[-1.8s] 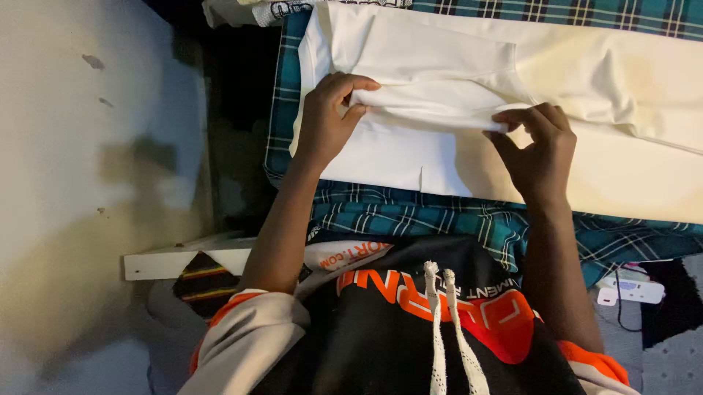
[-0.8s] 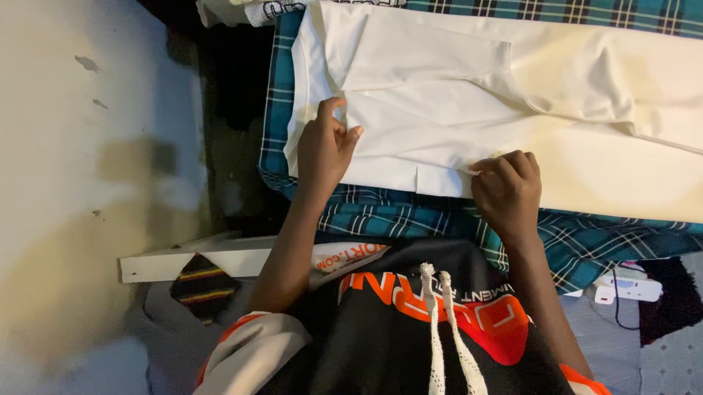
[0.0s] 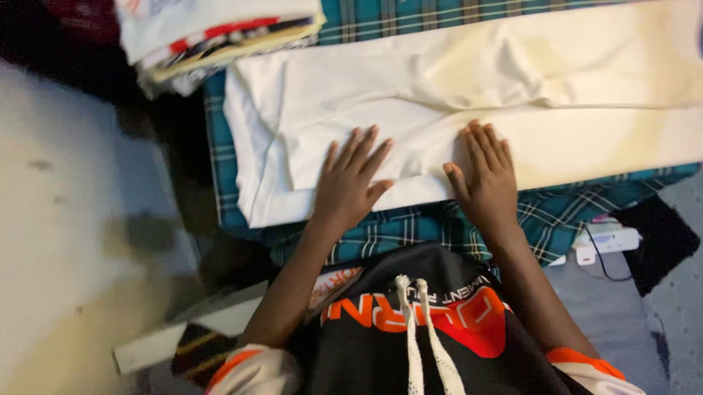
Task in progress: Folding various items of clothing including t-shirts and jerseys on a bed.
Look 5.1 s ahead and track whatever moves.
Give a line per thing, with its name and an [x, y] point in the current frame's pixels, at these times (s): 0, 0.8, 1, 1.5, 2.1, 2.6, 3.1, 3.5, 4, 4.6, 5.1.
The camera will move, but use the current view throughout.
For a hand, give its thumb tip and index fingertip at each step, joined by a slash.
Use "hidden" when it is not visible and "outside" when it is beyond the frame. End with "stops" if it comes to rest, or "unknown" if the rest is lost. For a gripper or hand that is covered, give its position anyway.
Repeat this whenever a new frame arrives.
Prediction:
white t-shirt: [456, 115] [463, 127] [467, 125] [471, 123] [471, 119] [470, 123] [471, 126] [470, 120] [477, 111] [467, 103] [467, 98]
left hand: [393, 183]/[389, 140] [474, 177]/[479, 137] [484, 176]/[488, 134] [479, 178]/[487, 127] [503, 154]/[508, 105] [504, 158]/[509, 110] [500, 157]/[505, 109] [496, 152]/[502, 104] [483, 147]/[478, 102] [470, 136]/[463, 130] [273, 68]/[269, 64]
right hand: [447, 164]/[469, 130] [664, 124]/[668, 106] [675, 128]/[676, 109] outside [530, 106]/[563, 56] [601, 47]/[658, 7] [618, 88]/[671, 50] [527, 127]/[575, 81] [516, 113]/[555, 69] [426, 81]/[417, 53] [415, 80]/[408, 55]

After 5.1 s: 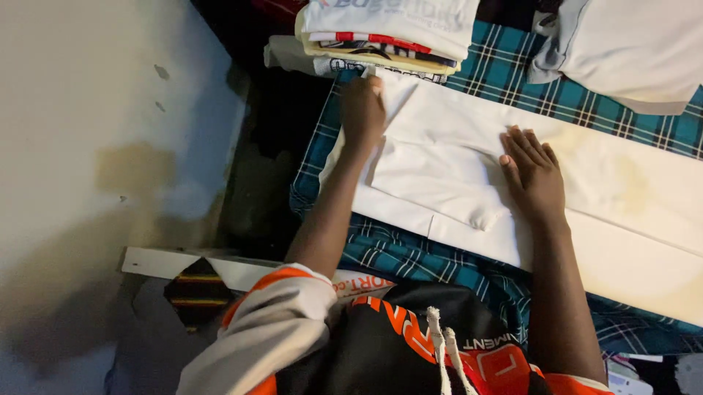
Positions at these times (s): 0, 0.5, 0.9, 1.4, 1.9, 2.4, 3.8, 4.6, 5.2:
white t-shirt: [538, 192] [537, 192] [532, 194] [523, 194] [515, 202] [541, 201] [527, 218] [545, 225] [525, 226]
left hand: [380, 91]/[380, 87] [381, 71]/[368, 73] [425, 140]/[419, 102] [361, 163]/[357, 141] [339, 201]/[322, 191] [330, 211]/[320, 207] [565, 294]/[583, 276] [560, 266]/[594, 244] [572, 278]/[592, 246]
right hand: [501, 157]/[503, 134] [499, 160]/[503, 139] [501, 160]/[506, 137] [504, 171]/[511, 149] [507, 229]/[512, 217] [537, 253]/[550, 247] outside [593, 261]/[616, 245] outside

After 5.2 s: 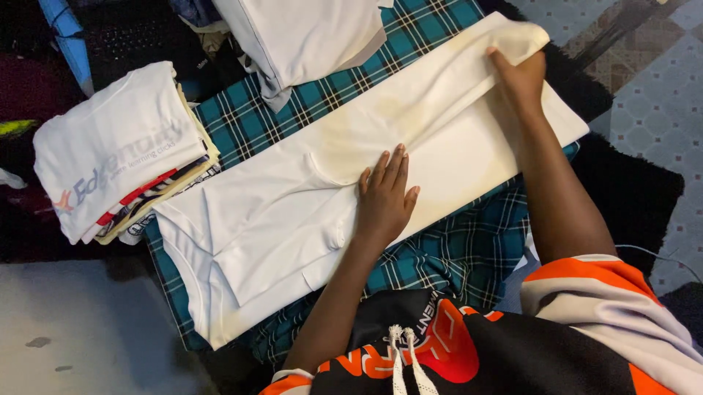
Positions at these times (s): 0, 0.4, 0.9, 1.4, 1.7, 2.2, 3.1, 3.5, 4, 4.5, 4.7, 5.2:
white t-shirt: [368, 178] [368, 175] [367, 176] [365, 180] [367, 179] [365, 179] [329, 186] [341, 186] [357, 181] [361, 178] [357, 178] [351, 178]
left hand: [416, 189]/[405, 156] [420, 190]/[406, 155] [421, 191]/[406, 156] [420, 194]/[407, 159] [420, 192]/[407, 157] [420, 190]/[405, 156] [322, 163]/[340, 143] [392, 176]/[375, 145] [419, 236]/[434, 189] [411, 211]/[430, 182] [411, 215]/[431, 187] [422, 226]/[430, 187]
right hand: [487, 52]/[499, 44] [509, 54]/[525, 30] [459, 72]/[475, 27] [475, 88]/[507, 45] [508, 92]/[543, 76] [503, 87]/[541, 74] [345, 158]/[341, 134] [466, 66]/[469, 47] [463, 217]/[457, 217] [454, 179]/[425, 167] [503, 148]/[470, 123] [544, 94]/[547, 75]

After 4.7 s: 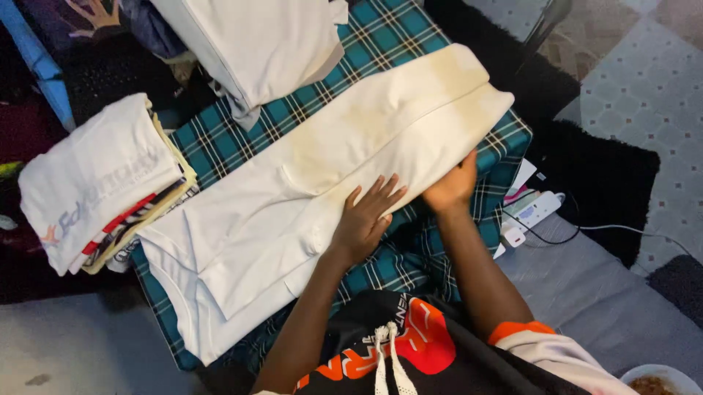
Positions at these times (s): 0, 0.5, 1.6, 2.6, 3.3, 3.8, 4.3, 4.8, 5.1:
white t-shirt: [335, 184] [329, 184] [293, 210] [272, 202] [292, 194] [290, 194] [291, 195] [295, 197] [299, 207]
left hand: [389, 216]/[406, 186] [401, 226]/[405, 187] [271, 168]/[300, 147] [323, 221]/[306, 217] [330, 236]/[319, 229] [328, 234]/[321, 230] [328, 234]/[319, 225] [255, 149]/[252, 128] [272, 140]/[277, 129]
right hand: [475, 142]/[440, 121] [507, 87]/[509, 69] [310, 231]/[295, 183] [336, 219]/[337, 211] [276, 120]/[310, 110] [282, 133]/[300, 119] [284, 103]/[280, 101] [313, 85]/[310, 80] [337, 85]/[337, 76]

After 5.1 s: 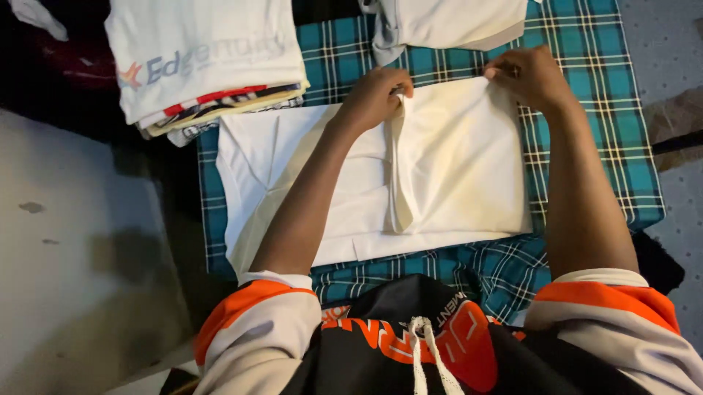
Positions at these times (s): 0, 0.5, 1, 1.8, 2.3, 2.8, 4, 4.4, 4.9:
left hand: [394, 95]/[409, 87] [394, 87]/[393, 78] [403, 70]/[404, 64] [373, 77]/[371, 69] [443, 179]/[443, 137] [423, 162]/[408, 120] [496, 72]/[478, 68] [504, 65]/[466, 70] [494, 72]/[488, 61]
right hand: [488, 73]/[491, 64] [477, 100]/[486, 82] [393, 226]/[395, 195] [399, 239]/[394, 213] [458, 195]/[499, 159] [452, 167]/[471, 118] [522, 237]/[515, 239] [522, 238]/[505, 230] [528, 233]/[512, 225]

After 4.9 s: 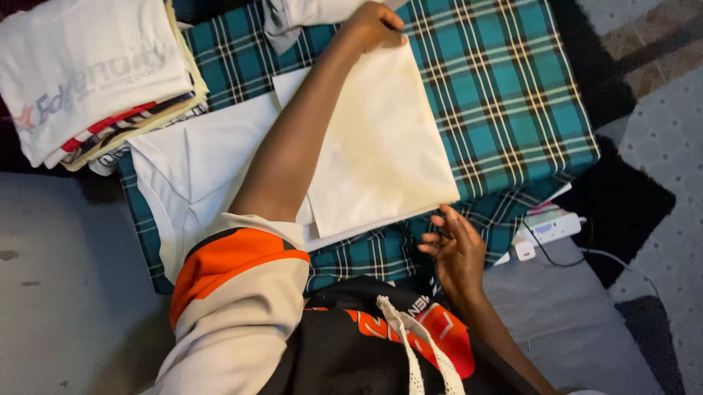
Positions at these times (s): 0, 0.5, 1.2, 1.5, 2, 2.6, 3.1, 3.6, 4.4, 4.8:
white t-shirt: [304, 162] [303, 164] [297, 172] [284, 176] [267, 163] [272, 159] [260, 164] [280, 163] [290, 160] [321, 149]
left hand: [405, 44]/[399, 32] [400, 30]/[398, 29] [403, 40]/[399, 38] [348, 71]/[331, 56] [270, 80]/[247, 67] [292, 184]/[284, 176] [291, 186]/[287, 178] [180, 188]/[155, 180] [383, 76]/[372, 50] [418, 38]/[422, 3]
right hand: [453, 214]/[443, 205] [444, 201]/[431, 210] [445, 214]/[442, 221] [448, 208]/[454, 217] [307, 248]/[293, 199] [356, 186]/[355, 184] [304, 223]/[302, 188] [430, 125]/[449, 114] [409, 163]/[429, 168] [460, 148]/[465, 152]

